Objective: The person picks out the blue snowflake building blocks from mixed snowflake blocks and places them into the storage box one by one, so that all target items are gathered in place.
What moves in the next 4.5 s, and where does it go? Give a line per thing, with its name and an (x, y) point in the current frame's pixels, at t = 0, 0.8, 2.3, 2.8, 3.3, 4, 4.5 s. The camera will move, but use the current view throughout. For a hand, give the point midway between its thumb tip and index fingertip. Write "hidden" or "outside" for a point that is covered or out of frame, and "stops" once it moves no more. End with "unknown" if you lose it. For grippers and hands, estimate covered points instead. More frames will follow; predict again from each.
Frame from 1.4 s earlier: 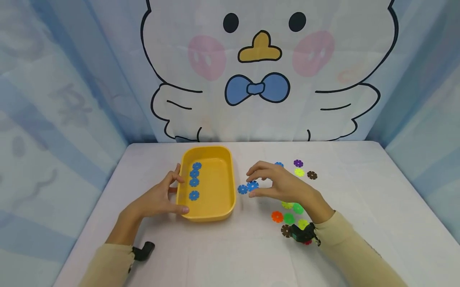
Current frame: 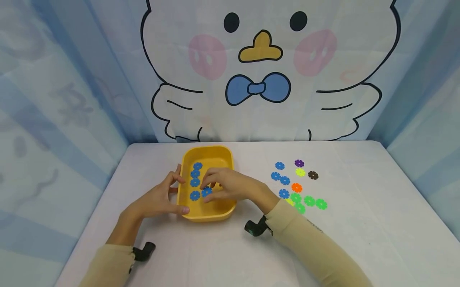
blue snowflake block: (207, 192) (199, 205) (195, 209) stops
right hand: (205, 196) (197, 208) (195, 208) (209, 202) (228, 193) (251, 187) (270, 186)

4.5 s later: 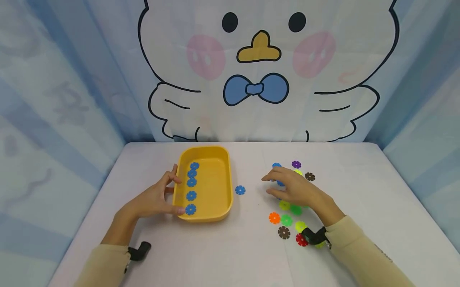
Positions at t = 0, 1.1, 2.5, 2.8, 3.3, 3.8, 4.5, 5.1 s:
blue snowflake block: (281, 194) (281, 194) (280, 195) (278, 193) (264, 186) (257, 174) (234, 166) (215, 160)
right hand: (267, 187) (280, 194) (275, 198) (273, 197) (261, 190) (255, 178) (232, 170) (213, 163)

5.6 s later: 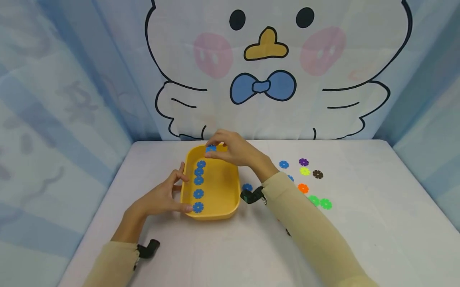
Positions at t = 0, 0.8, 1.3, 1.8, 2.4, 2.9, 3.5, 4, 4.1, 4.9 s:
blue snowflake block: (211, 148) (205, 157) (206, 162) (209, 162) (208, 164) stops
right hand: (209, 153) (202, 160) (203, 166) (208, 168) (206, 166) (204, 160) (221, 156) (242, 159) (247, 159) (275, 171)

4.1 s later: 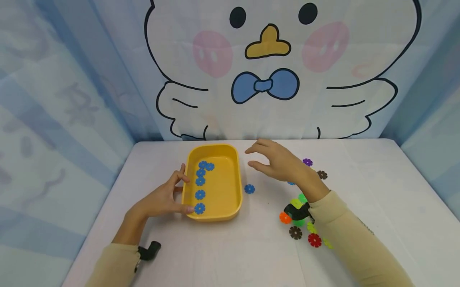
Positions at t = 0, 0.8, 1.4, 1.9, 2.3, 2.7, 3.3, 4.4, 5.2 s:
blue snowflake block: (291, 183) (291, 183) (291, 183) (291, 183) (291, 180) (292, 180) (293, 182) (276, 170) (252, 158)
right hand: (248, 160) (277, 172) (292, 176) (292, 181) (291, 180) (292, 180) (290, 184) (275, 173) (251, 160)

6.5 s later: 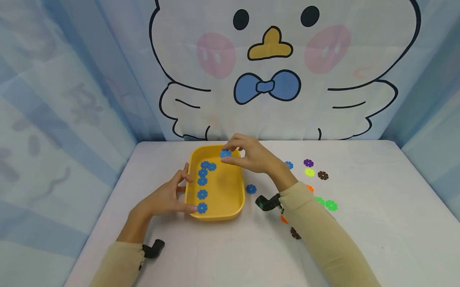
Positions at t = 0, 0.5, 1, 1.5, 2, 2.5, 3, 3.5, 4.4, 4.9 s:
blue snowflake block: (226, 154) (215, 153) (207, 160) (207, 168) (209, 172) (212, 171) stops
right hand: (224, 156) (214, 154) (205, 162) (205, 170) (207, 174) (210, 173) (211, 171) (208, 170) (205, 170) (217, 164)

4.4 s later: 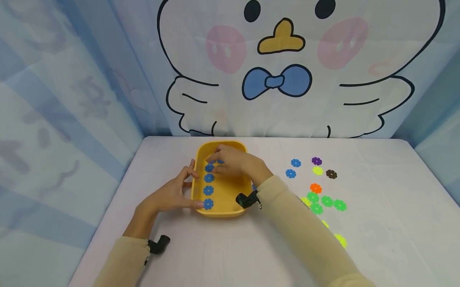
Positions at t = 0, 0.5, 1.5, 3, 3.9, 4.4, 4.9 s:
right hand: (212, 167) (225, 160) (265, 164) (291, 173) (290, 175) (287, 177) (284, 173)

